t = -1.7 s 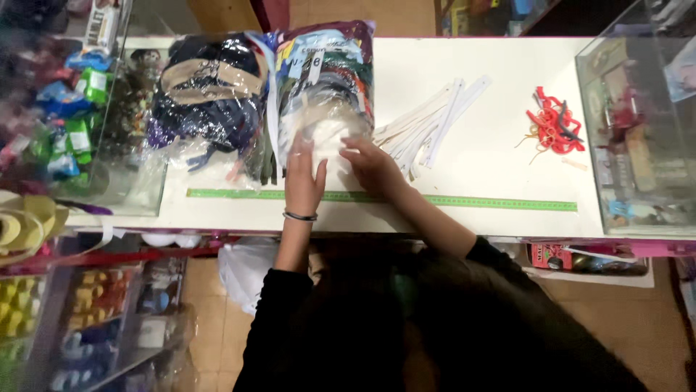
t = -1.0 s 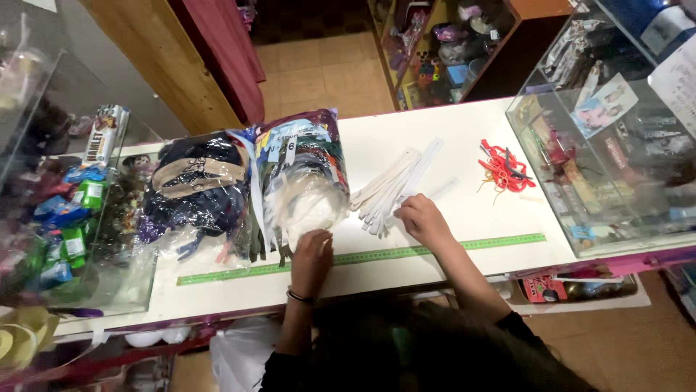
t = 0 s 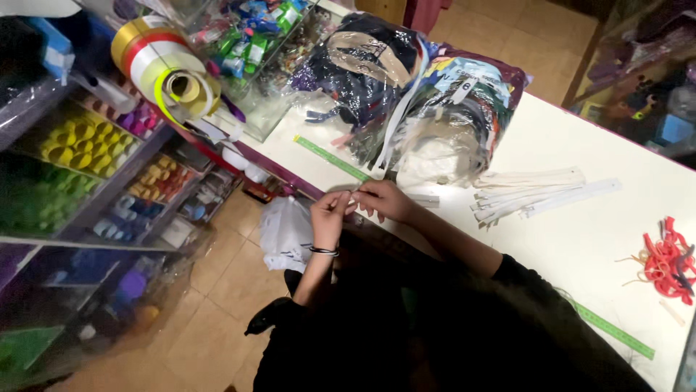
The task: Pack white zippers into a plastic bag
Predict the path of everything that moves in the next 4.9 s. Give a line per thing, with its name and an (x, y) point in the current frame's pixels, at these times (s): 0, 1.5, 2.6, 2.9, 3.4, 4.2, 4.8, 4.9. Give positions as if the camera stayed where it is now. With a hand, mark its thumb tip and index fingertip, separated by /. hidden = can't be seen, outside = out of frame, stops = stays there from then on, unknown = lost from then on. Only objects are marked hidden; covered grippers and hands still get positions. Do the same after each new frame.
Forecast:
white zipper: (400, 199) (369, 179) (349, 195) (349, 191) (346, 180) (333, 168) (341, 163) (348, 170)
left hand: (347, 194)/(349, 191) (385, 197)/(378, 187) (317, 170)/(310, 178) (323, 176)/(319, 178) (327, 177)/(314, 159) (319, 164)/(301, 141) (325, 179)/(314, 160) (326, 184)/(325, 173)
right hand: (355, 195)/(358, 203) (393, 200)/(396, 200) (383, 211)/(385, 208) (381, 209)/(379, 209) (391, 209)/(379, 203) (374, 207)/(368, 197) (376, 208)/(372, 196) (392, 209)/(391, 202)

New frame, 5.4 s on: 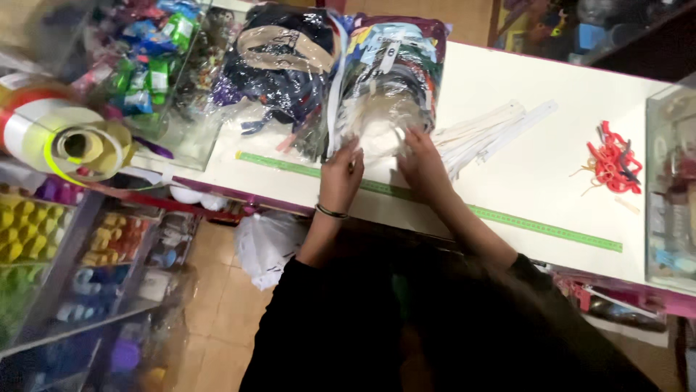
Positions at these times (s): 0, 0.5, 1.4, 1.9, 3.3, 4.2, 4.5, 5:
off-white zipper: hidden (480, 127) (492, 127) (480, 126) (332, 187) (282, 172) (295, 171) (304, 190)
left hand: (361, 154)/(358, 139) (433, 178)/(435, 174) (455, 152)/(445, 149) (439, 154)/(436, 152) (295, 199)/(294, 196) (289, 186)/(280, 179) (321, 187)/(315, 181) (270, 177)/(269, 177)
right hand: (398, 154)/(399, 131) (463, 179)/(455, 166) (478, 188)/(476, 183) (476, 188)/(471, 182) (303, 195)/(308, 204) (317, 187)/(319, 192) (329, 188)/(329, 181) (343, 194)/(345, 193)

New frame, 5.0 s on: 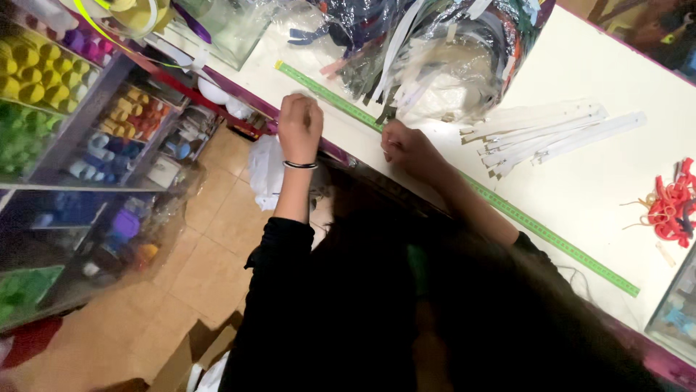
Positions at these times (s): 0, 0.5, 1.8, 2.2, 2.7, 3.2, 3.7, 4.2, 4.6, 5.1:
off-white zipper: (346, 128) (343, 122) (331, 96) (437, 103) (457, 74) (467, 51) (463, 47) hidden hidden hidden
off-white zipper: hidden hidden hidden hidden hidden hidden hidden hidden (552, 128) (562, 147)
left hand: (313, 103)/(312, 102) (313, 108)/(308, 107) (294, 91)/(291, 95) (398, 124)/(391, 123) (428, 121)/(421, 94) (413, 127)/(404, 100) (412, 127)/(404, 105) (413, 130)/(410, 108) (492, 159)/(500, 159) (515, 148)/(510, 142)
right hand: (383, 146)/(386, 146) (380, 154)/(377, 143) (365, 129)/(375, 125) (453, 135)/(461, 139) (454, 112)/(448, 93) (433, 82)/(445, 55) (430, 84)/(445, 60) (432, 109)/(435, 100) (553, 161)/(552, 149) (567, 176)/(568, 166)

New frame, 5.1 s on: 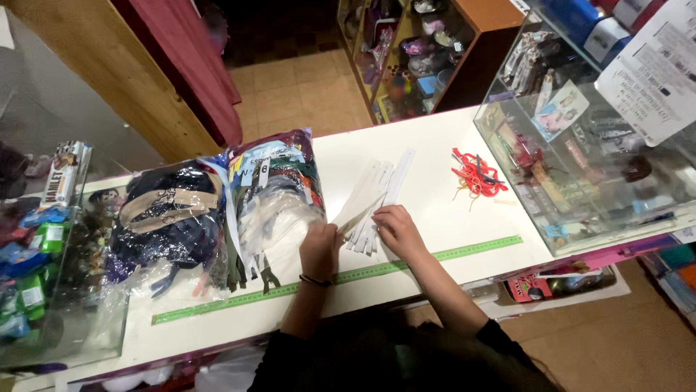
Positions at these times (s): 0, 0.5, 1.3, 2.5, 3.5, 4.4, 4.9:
off-white zipper: (361, 212) (339, 219) (253, 308) (182, 330) (187, 330) (199, 318) (257, 235)
left hand: (341, 233)/(334, 234) (319, 246)/(306, 236) (221, 336)/(216, 336) (209, 335)/(205, 330) (161, 346)/(141, 333) (179, 346)/(176, 341) (248, 274)/(242, 281)
right hand: (380, 224)/(373, 219) (324, 246)/(330, 245) (226, 338)/(228, 333) (238, 333)/(239, 325) (237, 322)/(235, 322) (240, 314)/(237, 303) (292, 248)/(295, 249)

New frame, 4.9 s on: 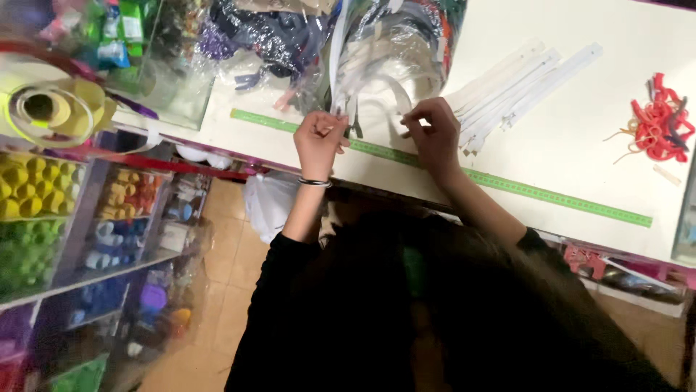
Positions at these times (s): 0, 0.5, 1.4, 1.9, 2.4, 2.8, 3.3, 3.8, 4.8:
cream zipper: hidden (498, 79) (510, 85) (491, 95) (388, 117) (349, 127) (338, 132) (296, 138) (286, 153)
left hand: (346, 119)/(337, 123) (408, 126)/(416, 119) (465, 114)/(462, 115) (434, 117)/(441, 118) (344, 141)/(346, 135) (298, 157)/(299, 152) (301, 162)/(295, 161) (264, 152)/(241, 142) (249, 149)/(249, 153)
right hand: (408, 112)/(412, 116) (467, 128)/(465, 111) (481, 138)/(483, 125) (454, 120)/(462, 109) (349, 143)/(354, 137) (306, 160)/(312, 150) (308, 166)/(315, 162) (337, 146)/(337, 149) (330, 167)/(330, 165)

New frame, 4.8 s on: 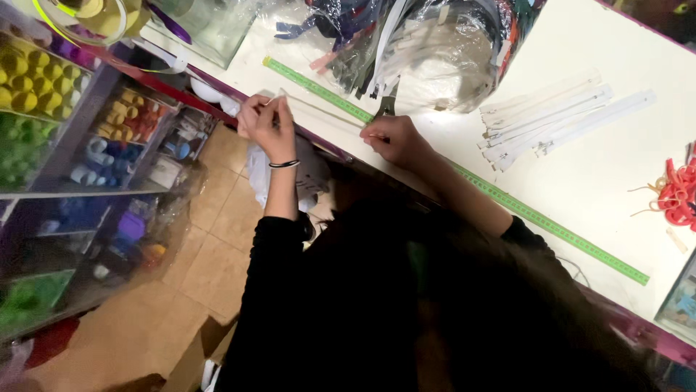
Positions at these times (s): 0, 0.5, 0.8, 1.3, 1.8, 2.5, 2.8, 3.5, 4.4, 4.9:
cream zipper: (321, 112) (329, 113) (319, 101) (313, 97) (330, 143) (447, 80) (475, 71) hidden hidden hidden
off-white zipper: hidden hidden hidden hidden hidden hidden (563, 100) (580, 103) (527, 152) (423, 147)
left hand: (283, 97)/(282, 102) (313, 112)/(297, 102) (293, 93)/(275, 77) (283, 84)/(272, 67) (310, 121)/(304, 104) (396, 95)/(404, 88) (447, 120)/(460, 98) (505, 146)/(508, 144) (489, 127)/(483, 124) (371, 124)/(368, 119)
right hand: (363, 139)/(363, 136) (369, 141)/(373, 137) (362, 150)/(357, 133) (358, 154)/(355, 130) (361, 164)/(366, 155) (473, 116)/(479, 114) (493, 129)/(495, 120) (566, 177)/(563, 171) (487, 157)/(492, 170) (374, 135)/(383, 136)

